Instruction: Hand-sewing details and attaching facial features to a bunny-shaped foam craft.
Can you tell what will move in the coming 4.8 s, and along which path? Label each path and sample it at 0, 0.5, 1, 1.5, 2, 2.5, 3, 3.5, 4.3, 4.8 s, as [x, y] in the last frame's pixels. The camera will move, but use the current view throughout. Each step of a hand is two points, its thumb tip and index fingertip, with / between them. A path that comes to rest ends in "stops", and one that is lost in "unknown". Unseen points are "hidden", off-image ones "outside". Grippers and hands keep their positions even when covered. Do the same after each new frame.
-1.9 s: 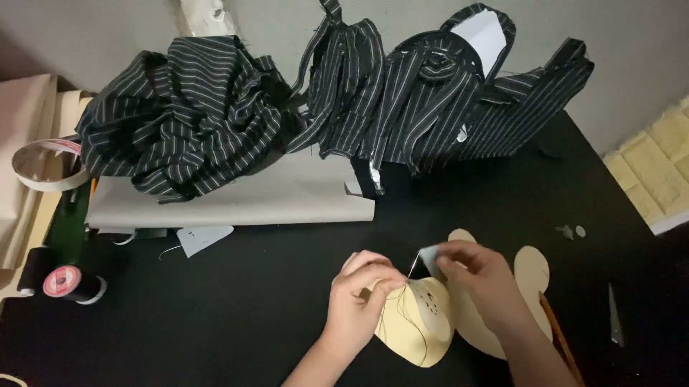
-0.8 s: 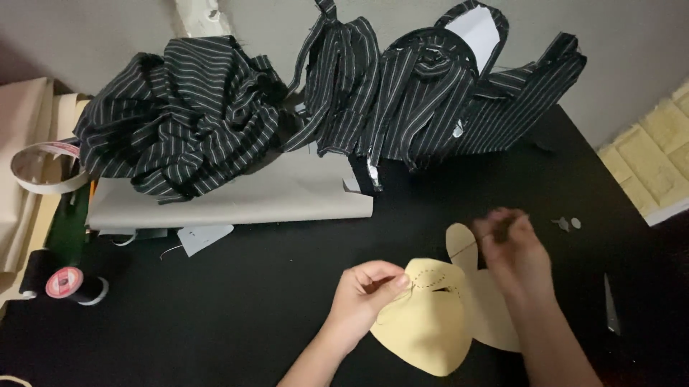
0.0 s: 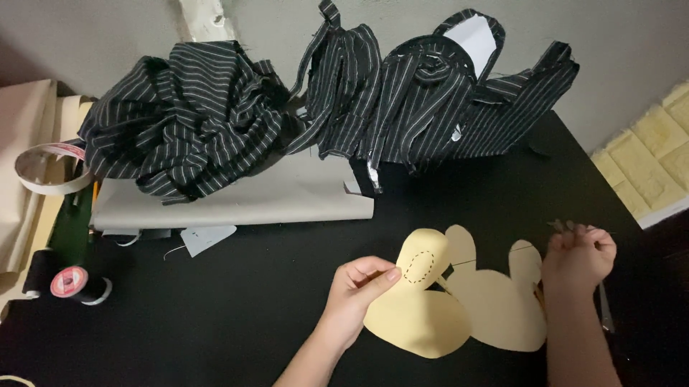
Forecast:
yellow foam bunny with stitched ears: [419, 301] [400, 280] [400, 280] [399, 315] [312, 367] [291, 358] [242, 329] [327, 331] [325, 337] [322, 335]
small gray scrap with threaded needle: [581, 232] [551, 223] [540, 214] outside [561, 274] [471, 309] [445, 266] [488, 274] [485, 264] [484, 258]
left hand: [398, 272]/[402, 275] [371, 245]/[381, 248] [364, 240]/[380, 245] [405, 295]/[396, 256] [293, 350]/[286, 316] [246, 351]/[225, 315] [180, 343]/[193, 314] outside/[360, 365] [354, 380]/[357, 348] [390, 323]/[399, 304]
right hand: [578, 233]/[590, 237] [559, 215]/[551, 227] [548, 211]/[552, 209] outside [621, 283]/[615, 270] [493, 321]/[487, 305] [455, 273]/[449, 270] [511, 276]/[502, 263] outside [494, 266]/[491, 262]

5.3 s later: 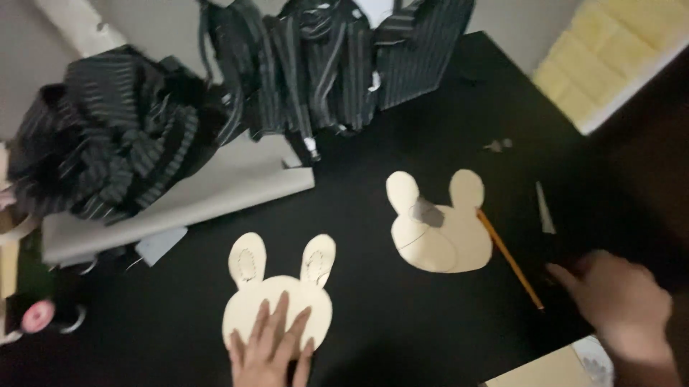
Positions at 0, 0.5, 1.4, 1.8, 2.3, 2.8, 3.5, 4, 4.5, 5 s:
scissors with orange-brown handles: [550, 234] [552, 237] [365, 321] [369, 319] [412, 299] [406, 278] stops
left hand: [313, 344]/[309, 307] [306, 348]/[301, 316] [304, 341]/[299, 308] [303, 339]/[299, 308] [301, 298]/[294, 291] [311, 274]/[310, 271] [307, 272]/[306, 269] [314, 270]/[307, 256] [304, 263]/[302, 263] [299, 261]/[300, 262]
right hand: [549, 265]/[573, 288] [570, 272]/[582, 253] [362, 354]/[383, 374] [370, 347]/[380, 363] [415, 337]/[431, 330] [411, 319]/[420, 290] [328, 260]/[325, 257] [311, 266]/[318, 264] [310, 274]/[305, 250] [310, 266]/[307, 245]

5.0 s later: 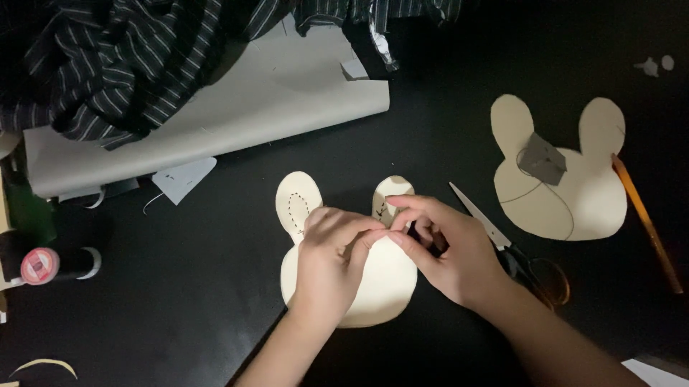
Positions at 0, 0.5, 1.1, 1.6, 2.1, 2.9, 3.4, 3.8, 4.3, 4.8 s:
scissors with orange-brown handles: [507, 248] [507, 248] [507, 248] [507, 248] [507, 248] [507, 248] [507, 248] [507, 248] [507, 248] [524, 274]
left hand: [382, 230]/[382, 231] [382, 233]/[381, 229] [384, 228]/[376, 235] [368, 215]/[366, 220] [405, 237]/[398, 210] [381, 224]/[376, 219] [400, 235]/[399, 229] [402, 240]/[394, 237] [403, 255]/[400, 249] [392, 252]/[389, 247]
right hand: [395, 236]/[390, 205] [395, 234]/[387, 213] [407, 233]/[398, 203] [431, 233]/[405, 202] [411, 228]/[411, 207] [409, 251]/[391, 225] [404, 235]/[404, 218] [409, 238]/[418, 213] [541, 310]/[558, 289] [558, 331]/[567, 324]

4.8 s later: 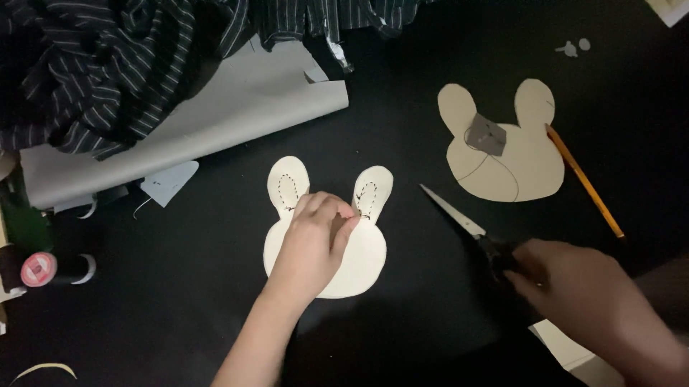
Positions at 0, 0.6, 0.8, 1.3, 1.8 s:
scissors with orange-brown handles: [482, 238] [406, 296] [407, 282] [413, 272] [404, 267]
left hand: [355, 222]/[353, 219] [350, 219]/[348, 228] [350, 222]/[347, 229] [346, 226]/[339, 233] [345, 224]/[333, 233]
right hand: [510, 278]/[519, 273] [431, 303]/[419, 338] [436, 288]/[419, 325] [438, 286]/[424, 315] [422, 283]/[428, 312]

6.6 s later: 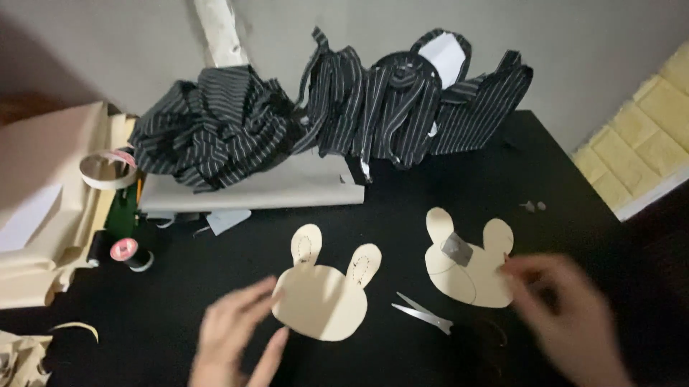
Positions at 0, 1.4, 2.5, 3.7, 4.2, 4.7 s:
yellow foam bunny with stitched ears: [322, 292] [262, 274] [280, 299] [299, 287] stops
scissors with orange-brown handles: [449, 327] [455, 330] [476, 337] [580, 288] [581, 280] [574, 281]
left hand: [285, 336]/[279, 294] [232, 295]/[238, 292] [280, 360]/[280, 337] [280, 362]/[287, 332] [290, 353]/[293, 324] [322, 340]/[318, 315]
right hand: [511, 290]/[511, 275] [461, 359]/[463, 351] [508, 381]/[512, 356] [603, 323]/[606, 316] [591, 310]/[600, 299] [463, 250]/[466, 238]

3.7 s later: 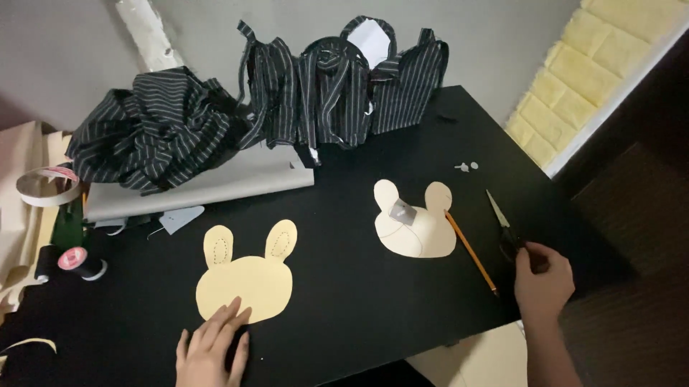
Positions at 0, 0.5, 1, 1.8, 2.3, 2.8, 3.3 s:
small gray scrap with threaded needle: [404, 213] [404, 213] [402, 212] [451, 183] [422, 173] [385, 212] [373, 198]
left hand: [246, 336]/[250, 308] [256, 328]/[256, 301] [287, 313]/[280, 291] [281, 332]/[280, 306] [281, 341]/[278, 318] [293, 327]/[288, 299] [275, 307]/[274, 281]
right hand: [524, 251]/[527, 245] [514, 242]/[520, 232] [406, 211]/[409, 201] [443, 172]/[453, 177] [418, 170]/[423, 166] [383, 210]/[389, 198] [395, 243]/[396, 220]

